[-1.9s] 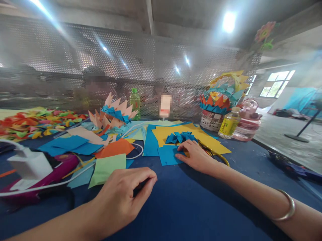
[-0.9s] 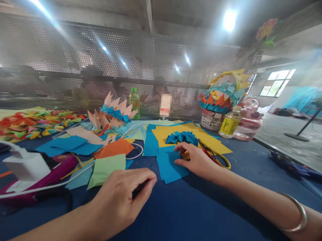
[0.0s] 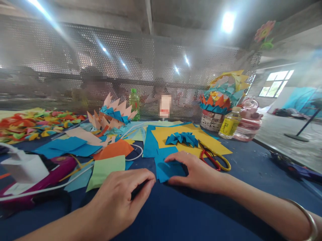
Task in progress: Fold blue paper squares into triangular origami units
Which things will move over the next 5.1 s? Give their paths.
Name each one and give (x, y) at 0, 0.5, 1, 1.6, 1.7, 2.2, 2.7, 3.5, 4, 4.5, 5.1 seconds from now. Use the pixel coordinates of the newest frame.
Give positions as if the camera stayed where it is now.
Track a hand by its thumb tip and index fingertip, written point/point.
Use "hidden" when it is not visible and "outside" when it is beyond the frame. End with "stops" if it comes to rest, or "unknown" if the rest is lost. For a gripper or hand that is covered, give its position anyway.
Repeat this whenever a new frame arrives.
blue paper square (origami unit): (169, 170) (170, 170) (169, 171) (170, 170) (170, 170) (171, 171) (162, 187) (158, 177) stops
left hand: (151, 182)/(153, 188) (151, 181)/(154, 187) (151, 181)/(153, 187) (150, 180)/(151, 187) (150, 179)/(151, 186) (149, 179)/(151, 185) (153, 175)/(152, 159) (153, 181)/(155, 183) (157, 182)/(155, 188) (156, 182)/(156, 187) (156, 181)/(157, 184)
right hand: (170, 177)/(167, 160) (169, 179)/(168, 167) (171, 175)/(167, 163) (172, 163)/(174, 158) (173, 162)/(175, 156) (176, 160)/(176, 160) (170, 167)/(170, 169) (165, 174)/(178, 178) (166, 174)/(179, 177) (164, 174)/(171, 176) (165, 174)/(171, 179)

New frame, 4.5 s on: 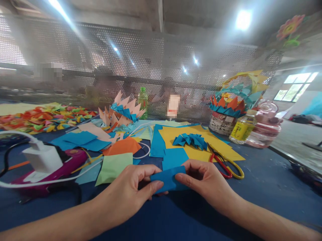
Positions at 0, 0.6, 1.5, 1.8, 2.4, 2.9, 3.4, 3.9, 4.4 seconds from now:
blue paper square (origami unit): (169, 179) (168, 180) (168, 180) (170, 180) (167, 177) (166, 172) (169, 171) (164, 179) (167, 185)
left hand: (164, 183)/(165, 189) (165, 183)/(165, 186) (165, 189)/(166, 185) (165, 191)/(165, 188) (164, 187)/(165, 182) (163, 181)/(163, 176) (163, 178)/(160, 169) (168, 192)/(154, 201) (168, 197)/(156, 208)
right hand: (174, 176)/(180, 178) (174, 176)/(180, 181) (173, 176)/(177, 180) (169, 191)/(173, 180) (172, 184)/(174, 165) (178, 176)/(179, 161) (181, 174)/(180, 161) (179, 183)/(175, 162) (174, 195)/(172, 163)

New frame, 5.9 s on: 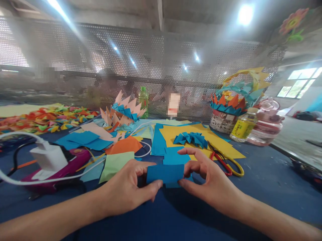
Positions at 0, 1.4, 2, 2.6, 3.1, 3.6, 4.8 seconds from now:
blue paper square (origami unit): (166, 174) (169, 180) (174, 171) (175, 169) (175, 169) (174, 175) (167, 183)
left hand: (160, 185)/(153, 196) (163, 191)/(154, 204) (160, 181)/(151, 193) (159, 181)/(151, 189) (160, 163)/(160, 164) (157, 175)/(164, 169) (160, 183)/(168, 168)
right hand: (181, 182)/(178, 155) (176, 187)/(174, 162) (181, 175)/(180, 157) (182, 172)/(181, 153) (183, 173)/(179, 156) (182, 178)/(177, 160) (185, 187)/(169, 193)

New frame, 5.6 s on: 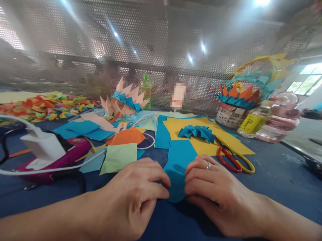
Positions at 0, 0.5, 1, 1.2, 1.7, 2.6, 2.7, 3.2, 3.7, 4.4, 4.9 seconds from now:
left hand: (154, 189)/(169, 203) (150, 198)/(161, 216) (151, 196)/(160, 214) (150, 195)/(157, 214) (155, 197)/(179, 204) (165, 199)/(176, 206) (163, 200)/(176, 205) (154, 198)/(170, 211) (148, 177)/(174, 182) (157, 165)/(170, 163) (159, 180)/(170, 196)
right hand: (189, 192)/(188, 201) (183, 187)/(189, 192) (183, 186)/(189, 192) (183, 184)/(189, 191) (183, 186)/(189, 191) (191, 187)/(183, 174) (189, 188)/(181, 172) (190, 191)/(178, 166) (196, 187)/(185, 180) (197, 187)/(186, 182) (198, 186)/(186, 195)

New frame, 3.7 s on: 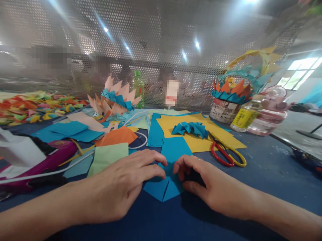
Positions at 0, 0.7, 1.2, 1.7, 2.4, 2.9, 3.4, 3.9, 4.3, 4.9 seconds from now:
blue paper square (origami unit): (165, 183) (165, 180) (168, 186) (170, 190) (171, 189) (171, 185) (169, 184) (168, 185) stops
left hand: (137, 179)/(165, 182) (147, 165)/(161, 162) (149, 181)/(159, 197) (164, 189)/(168, 192) (158, 197)/(168, 211) (167, 202)/(171, 205) (163, 215)/(169, 208) (161, 211)/(169, 206) (162, 211)/(165, 210) (156, 213)/(165, 208)
right hand: (188, 185)/(177, 178) (189, 185)/(178, 181) (190, 184)/(177, 195) (197, 204)/(174, 219) (190, 210)/(176, 220) (188, 208)/(172, 215) (184, 213)/(174, 224) (183, 211)/(173, 225) (182, 210)/(169, 220) (183, 210)/(171, 229)

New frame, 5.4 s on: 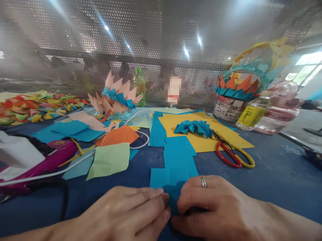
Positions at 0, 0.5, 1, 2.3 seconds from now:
left hand: (162, 223)/(171, 216) (162, 225)/(171, 215) (143, 193)/(156, 194) (152, 212)/(163, 206)
right hand: (186, 222)/(175, 230) (177, 220)/(178, 226) (181, 221)/(176, 232) (190, 168)/(176, 173)

